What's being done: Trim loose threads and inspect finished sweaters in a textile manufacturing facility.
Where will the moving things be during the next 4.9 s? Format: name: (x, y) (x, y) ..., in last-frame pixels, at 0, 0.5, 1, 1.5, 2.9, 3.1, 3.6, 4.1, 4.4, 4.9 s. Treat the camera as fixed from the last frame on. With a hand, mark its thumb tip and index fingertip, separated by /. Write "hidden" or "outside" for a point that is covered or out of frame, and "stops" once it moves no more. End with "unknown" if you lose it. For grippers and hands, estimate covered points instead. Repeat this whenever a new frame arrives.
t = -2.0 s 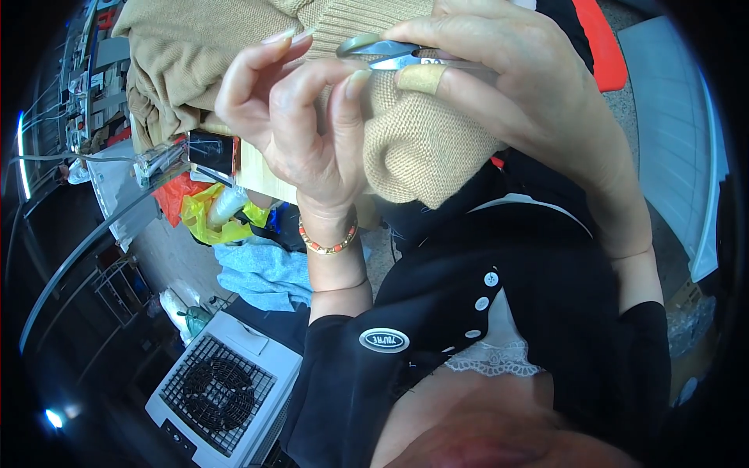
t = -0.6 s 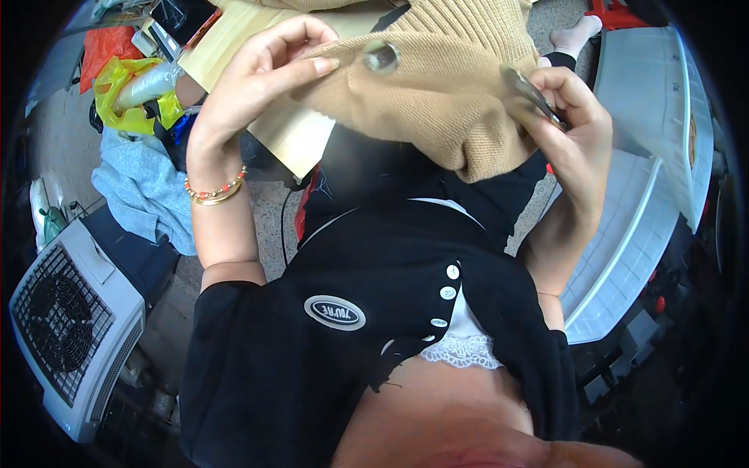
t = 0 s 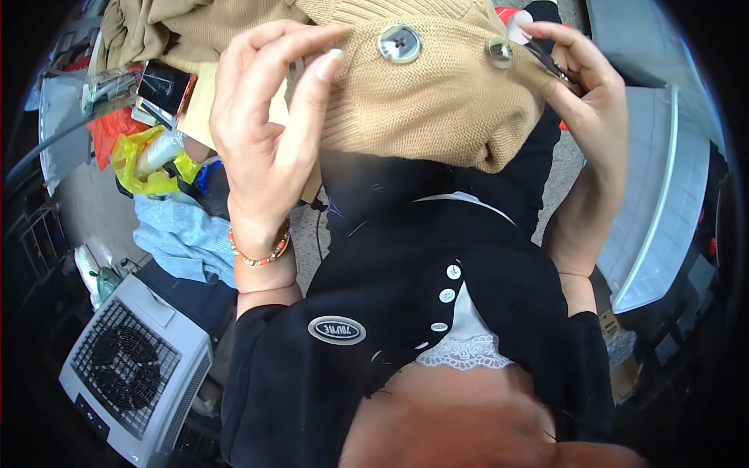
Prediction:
metal thread snips: (550, 64) (482, 94) (433, 75) (434, 40) (470, 44) (521, 26) (475, 68) (366, 89) (385, 73) (369, 63)
tan knit buttoned cardigan: (427, 88) (414, 93) (393, 95) (398, 85) (392, 80) (407, 77) (381, 78) (350, 85) (356, 89) (358, 94)
left hand: (342, 64)/(335, 31) (361, 68)/(366, 36) (361, 38)/(357, 26) (348, 18)/(344, 10) (205, 37)/(223, 39) (216, 74)/(235, 76) (313, 74)/(310, 52) (290, 73)/(289, 65) (323, 73)/(319, 53) (293, 75)/(291, 66)
right hand: (533, 69)/(526, 28) (467, 117)/(451, 59) (440, 94)/(440, 43) (440, 64)/(451, 17) (453, 61)/(444, 13) (518, 57)/(517, 16) (441, 93)/(438, 21) (382, 107)/(339, 63) (394, 99)/(361, 53) unknown

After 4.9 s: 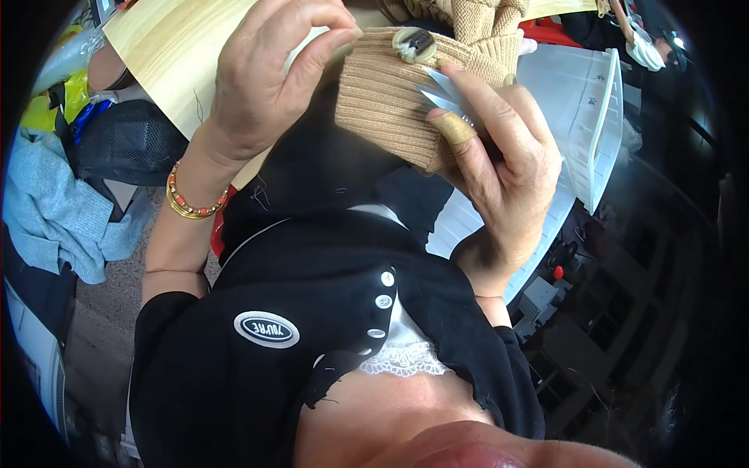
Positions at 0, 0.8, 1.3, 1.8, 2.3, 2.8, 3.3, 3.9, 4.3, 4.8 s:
metal thread snips: (455, 91) (460, 67) (453, 45) (462, 46) (438, 47) (435, 64) (433, 65) (433, 65) (431, 63) (509, 96)
tan knit buttoned cardigan: (404, 99) (415, 94) (418, 90) (420, 94) (409, 99) (406, 109) (417, 117) (415, 117) (415, 117) (437, 106)
left hand: (339, 34)/(349, 24) outside outside outside outside (374, 22)/(392, 7) (393, 44)/outside (391, 42)/outside (381, 42)/outside (324, 24)/(340, 13)

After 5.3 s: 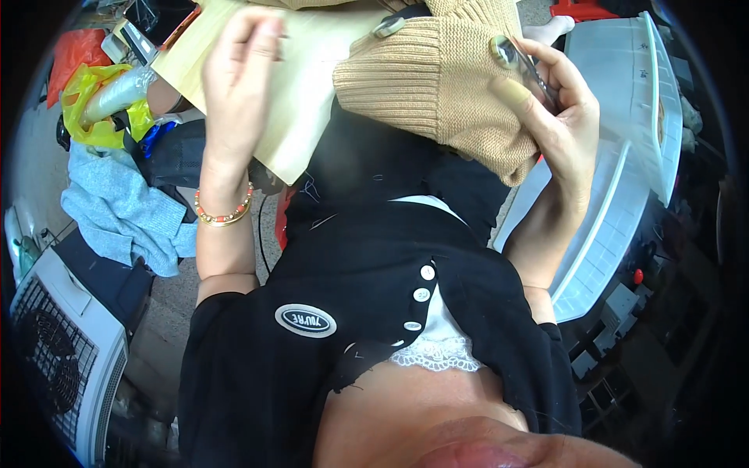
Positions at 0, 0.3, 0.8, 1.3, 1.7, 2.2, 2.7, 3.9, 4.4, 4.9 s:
metal thread snips: (532, 75) (539, 72) (523, 80) (547, 93) (541, 90) (546, 92) (569, 101) (515, 100) (472, 155) (459, 158)
tan knit buttoned cardigan: (445, 82) (442, 84) (434, 85) (462, 96) (452, 90) (468, 96) (483, 90) (448, 120) (444, 72) (453, 38)
left hand: (268, 26)/(282, 27) (345, 45)/(346, 31) (371, 52)/(372, 21) (254, 25)/(258, 20) (364, 44)/(361, 21) (292, 4)/(292, 2) (373, 13)/outside outside unknown
right hand: (495, 85)/(511, 45) (500, 85)/(513, 52) (493, 90)/(511, 74) (523, 105)/(545, 89) (519, 101)/(539, 90) (522, 100)/(542, 89) (555, 112)/(560, 85) (492, 112)/(514, 65) (463, 164)/(478, 140) (444, 172)/(465, 148)

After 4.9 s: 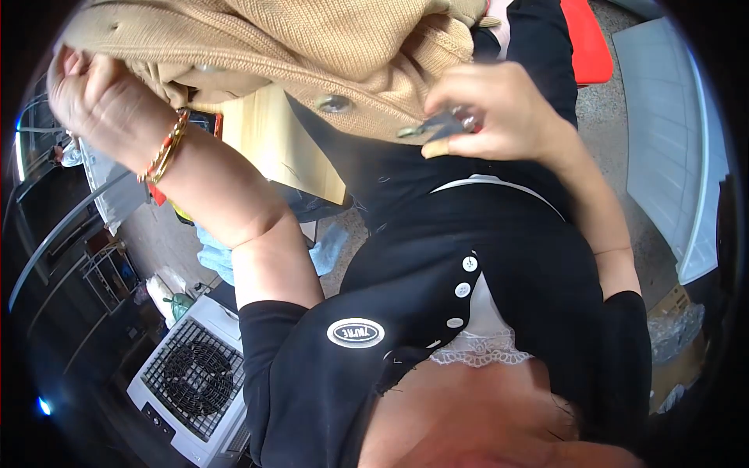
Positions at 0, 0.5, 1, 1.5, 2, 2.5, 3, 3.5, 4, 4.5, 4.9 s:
metal thread snips: (445, 124) (545, 127) (460, 111) (398, 54) (377, 39) (356, 44) (343, 48) (444, 7) (409, 42) (350, 107) (348, 104)
tan knit buttoned cardigan: (328, 47) outside (351, 33) (347, 51) (343, 58) (342, 62) (340, 65) (370, 71) (342, 88) (319, 107) (341, 110)
right hand: (438, 146)/(446, 111) (512, 100)/(521, 68) (445, 116)/(449, 96) (397, 83)/(372, 39) (380, 71)/(360, 19) (376, 64)/(342, 21) (364, 63)/(333, 28) (405, 31)/outside (414, 72)/(384, 19) (366, 123)/(333, 87) (371, 122)/(333, 88)

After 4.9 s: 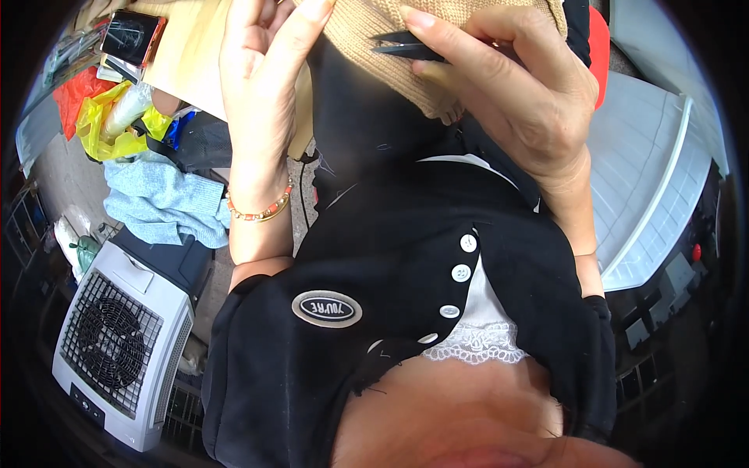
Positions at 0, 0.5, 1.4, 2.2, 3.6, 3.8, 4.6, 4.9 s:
metal thread snips: (415, 47) (409, 50) hidden (481, 76) hidden hidden hidden (664, 148)
tan knit buttoned cardigan: (386, 47) (385, 45) (399, 18) (369, 8) (684, 152) (672, 139) hidden hidden
right hand: (431, 83)/(413, 16) (433, 66)/(411, 32) outside (474, 93)/(496, 40) unknown

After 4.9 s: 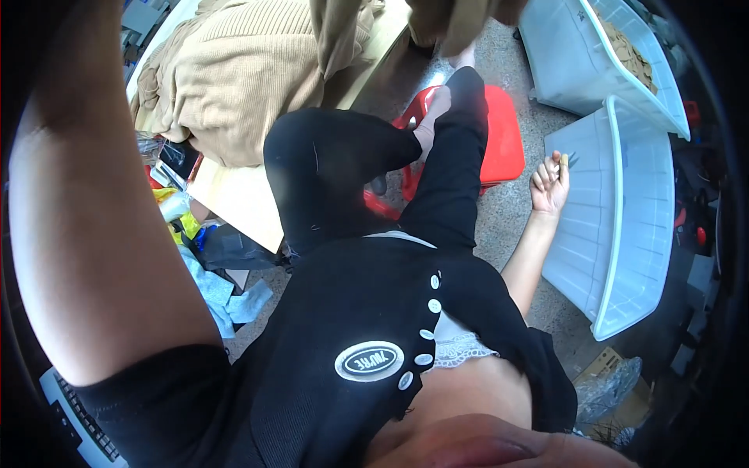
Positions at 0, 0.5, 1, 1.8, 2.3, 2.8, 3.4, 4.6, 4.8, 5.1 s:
metal thread snips: (570, 161) (562, 170) (551, 213) (542, 200) (542, 160) (530, 113) (435, 114) (373, 130) (368, 124) (365, 121)
tan knit buttoned cardigan: (421, 23) (371, 36) (497, 142) outside outside hidden hidden hidden hidden hidden
tan knit buttoned cardigan: (246, 76) (246, 76) (246, 76) (246, 76) (252, 37) (239, 87) (214, 100) (274, 96) (263, 97) (253, 101)
left hand: (551, 121)/(572, 129) (474, 132)/(495, 131) (555, 51)/(562, 51) outside (217, 39)/(212, 37) (369, 89)/(369, 76) (173, 93)/(165, 92) (307, 143)/(314, 114) (318, 143)/(321, 117) (307, 139)/(312, 116)
right hand: (565, 158)/(555, 152) (556, 165)/(547, 158) (554, 207)/(548, 200) (539, 197)/(533, 192) (534, 156)/(525, 153) (521, 109)/(507, 105) (416, 119)/(408, 112) (342, 144)/(342, 140) (342, 132)/(339, 136) (338, 122)/(339, 132)

